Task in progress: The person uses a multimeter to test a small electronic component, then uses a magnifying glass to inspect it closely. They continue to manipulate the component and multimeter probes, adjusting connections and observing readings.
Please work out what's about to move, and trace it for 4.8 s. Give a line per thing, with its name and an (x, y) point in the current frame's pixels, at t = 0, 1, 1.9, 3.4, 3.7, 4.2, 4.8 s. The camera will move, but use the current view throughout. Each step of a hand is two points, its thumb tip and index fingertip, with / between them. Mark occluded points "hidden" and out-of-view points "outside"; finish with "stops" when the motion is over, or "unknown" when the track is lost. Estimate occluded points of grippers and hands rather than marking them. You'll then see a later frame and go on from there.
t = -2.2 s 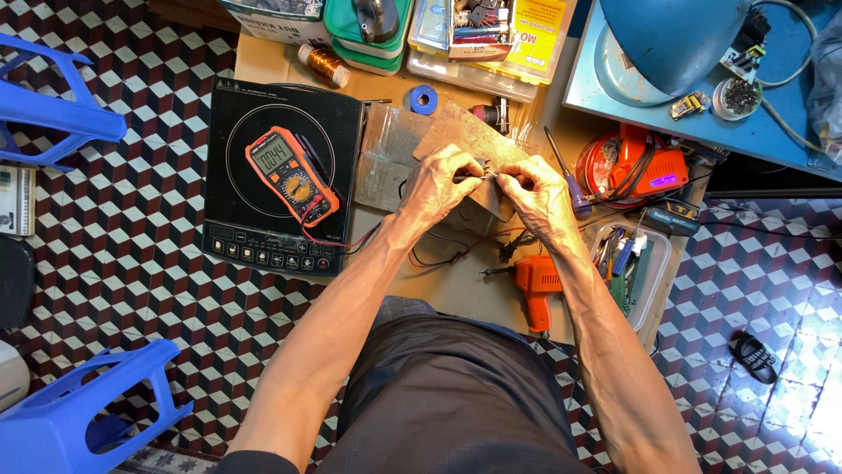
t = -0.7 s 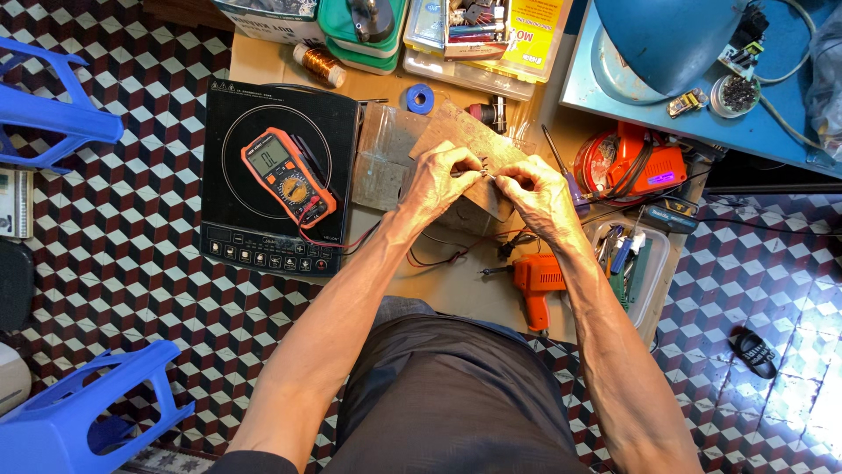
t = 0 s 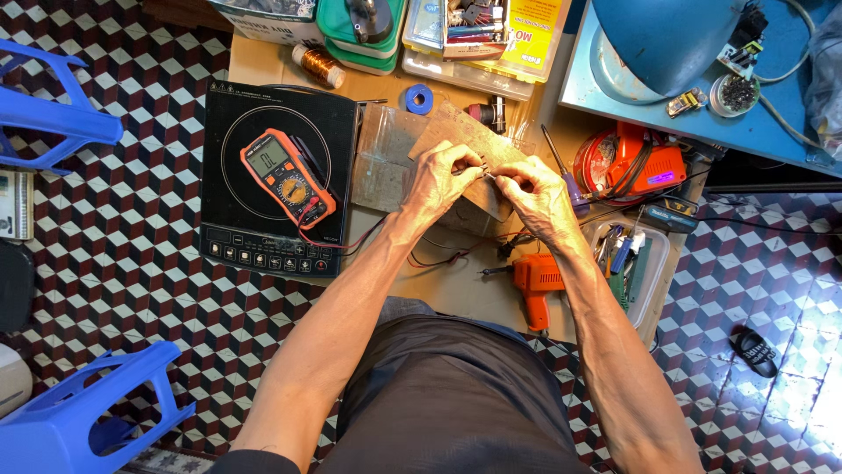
right hand: (499, 184)/(495, 174) (500, 181)/(492, 175) (499, 182)/(492, 176) (511, 181)/(511, 178) (510, 182)/(512, 178) (506, 181)/(508, 179) (502, 182)/(505, 179)

